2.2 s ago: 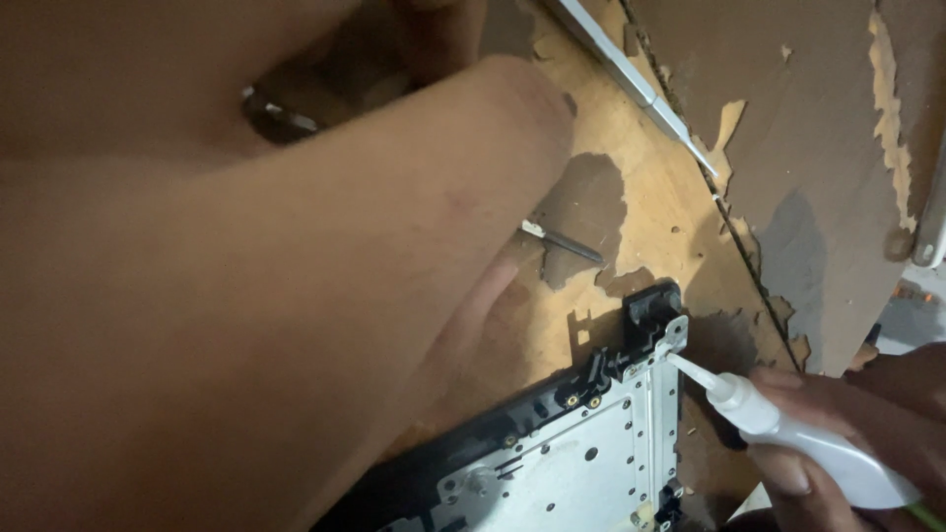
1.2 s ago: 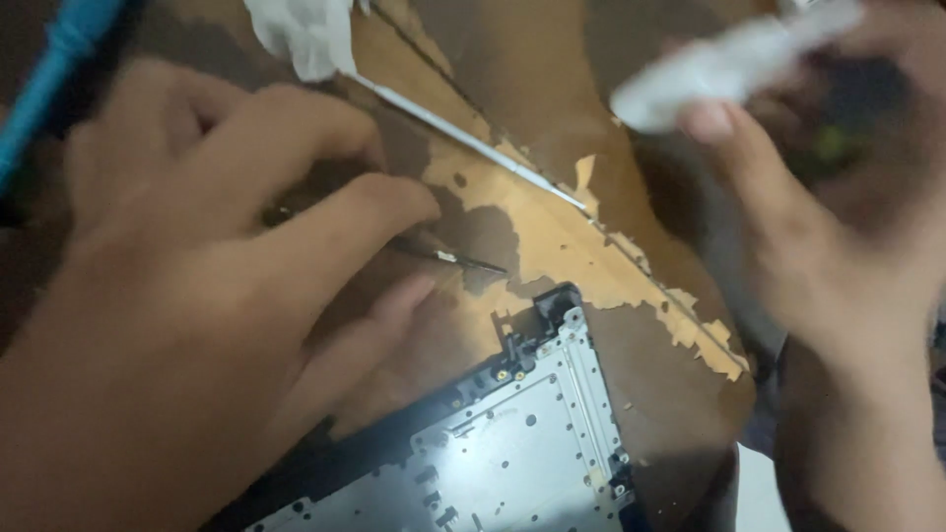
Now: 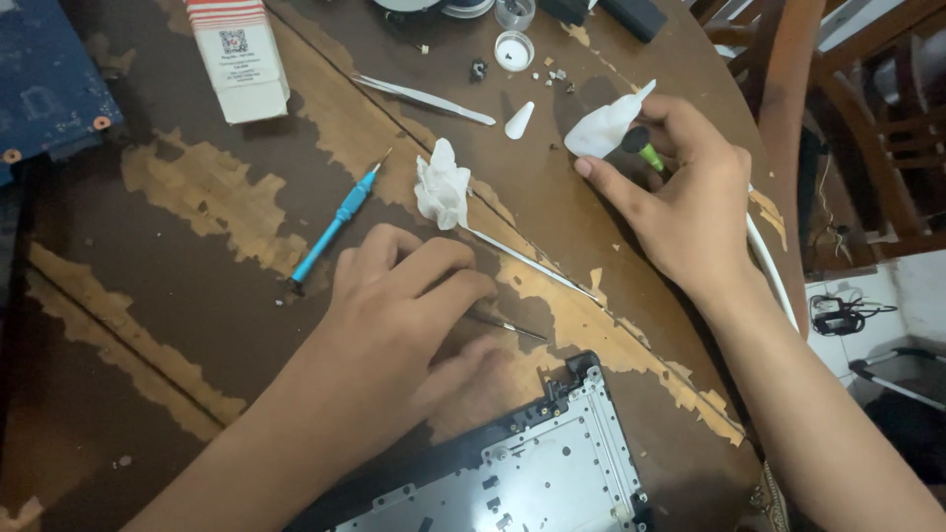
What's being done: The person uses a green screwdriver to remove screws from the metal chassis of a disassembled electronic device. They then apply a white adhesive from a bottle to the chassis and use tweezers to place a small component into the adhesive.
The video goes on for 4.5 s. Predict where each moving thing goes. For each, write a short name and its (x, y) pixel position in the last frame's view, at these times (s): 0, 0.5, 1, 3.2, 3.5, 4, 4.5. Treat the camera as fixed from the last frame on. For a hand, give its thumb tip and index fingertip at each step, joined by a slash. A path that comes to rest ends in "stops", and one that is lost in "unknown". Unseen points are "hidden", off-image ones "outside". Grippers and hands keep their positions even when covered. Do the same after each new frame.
green screwdriver: (650, 155) (634, 226) (601, 193) stops
thin silver metal pick tool: (525, 262) (525, 262) (524, 263) (696, 393) (727, 406) (719, 401) (766, 358)
left hand: (496, 351)/(491, 300) (489, 335)/(468, 328) (491, 350)/(476, 333) (296, 410)/(293, 387) (307, 469)/(305, 441) unknown
right hand: (582, 161)/(619, 119) (652, 253)/(651, 221) (559, 295)/(567, 252) (724, 411)/(709, 367) (746, 434)/(695, 402) (756, 442)/(677, 414) (747, 368)/(782, 357)

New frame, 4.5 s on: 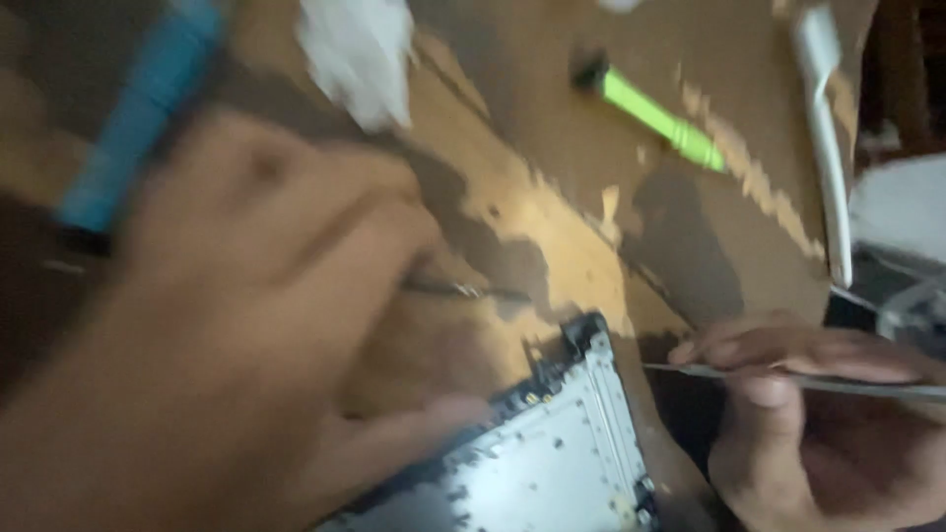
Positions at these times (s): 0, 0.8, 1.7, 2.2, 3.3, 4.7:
thin silver metal pick tool: (820, 383) hidden (673, 23) (574, 1) (595, 71) (704, 279)
crumpled white tissue: (358, 56) (448, 63) (418, 46) (429, 73) (400, 118) (227, 48)
left hand: outside/(517, 501) (432, 110)/outside (363, 39)/outside (392, 99)/outside (466, 118)/(450, 88) (556, 344)/(537, 269)
right hand: (766, 367)/(817, 357) (797, 292)/(789, 268) (564, 69)/(570, 85) (479, 73)/(466, 22) (492, 110)/(502, 152) (652, 272)/(648, 264)

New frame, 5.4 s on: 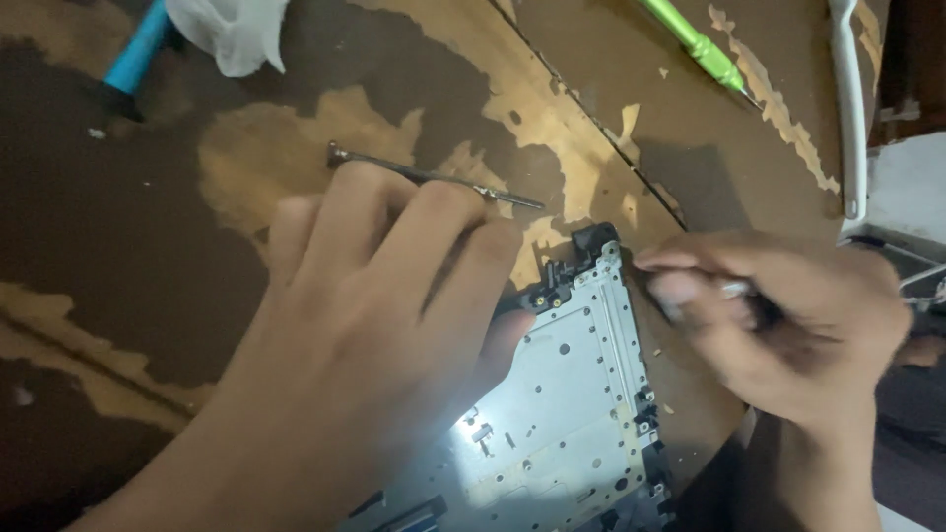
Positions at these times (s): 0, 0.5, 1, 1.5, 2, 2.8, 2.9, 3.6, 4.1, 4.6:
thin silver metal pick tool: (735, 290) (813, 304) (791, 335) (785, 339) (817, 320) (809, 316) (809, 313) (660, 309) (666, 313) (656, 308)
left hand: (512, 304)/(501, 254) (480, 295)/(488, 271) (476, 303)/(489, 275) (474, 303)/(487, 282) (485, 317)/(500, 278) (482, 305)/(495, 273) (484, 304)/(497, 272) (489, 326)/(495, 281) (492, 320)/(504, 289) (479, 320)/(496, 307)
right hand: (671, 289)/(663, 263) (880, 307)/(769, 304) (783, 335)/(721, 300) (803, 350)/(727, 317) (872, 325)/(829, 319) (828, 314)/(797, 307) (835, 312)/(800, 308) (683, 318)/(694, 299) (689, 322)/(696, 304) (678, 313)/(693, 297)

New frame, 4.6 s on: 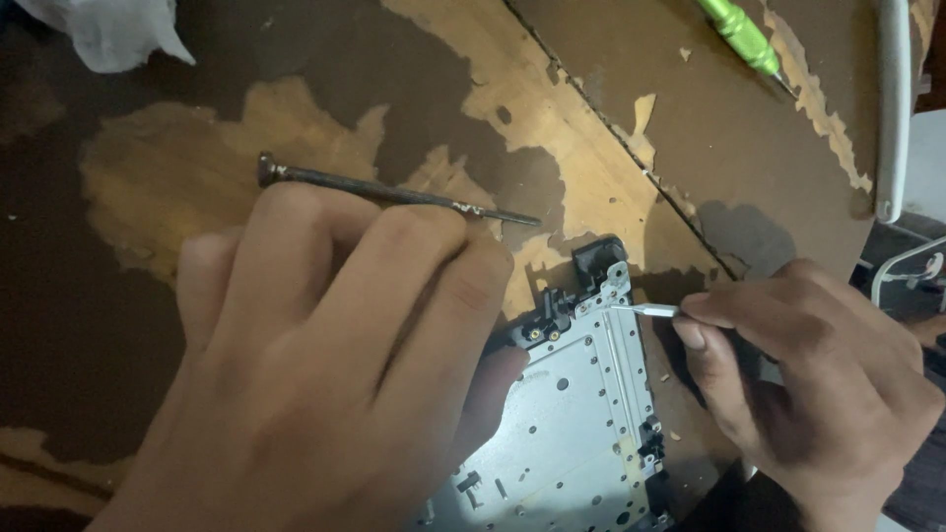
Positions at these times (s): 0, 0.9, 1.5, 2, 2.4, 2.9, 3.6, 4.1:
thin silver metal pick tool: (662, 310) (642, 313) (639, 319) (695, 290) (684, 298) (665, 310) (679, 305) (806, 300)
left hand: (465, 332)/(484, 320) (478, 338)/(497, 351) (488, 344)/(500, 370) (577, 355)/(567, 390) (585, 233)/(554, 349) (553, 255)/(588, 308) (561, 279)/(559, 289) (563, 294)/(552, 294)
right hand: (686, 317)/(703, 299) (673, 317)/(682, 309) (655, 326)/(671, 315) (702, 290)/(720, 283) (702, 291)/(715, 287) (683, 311)/(705, 298) (701, 322)/(697, 278) (724, 304)/(804, 276)

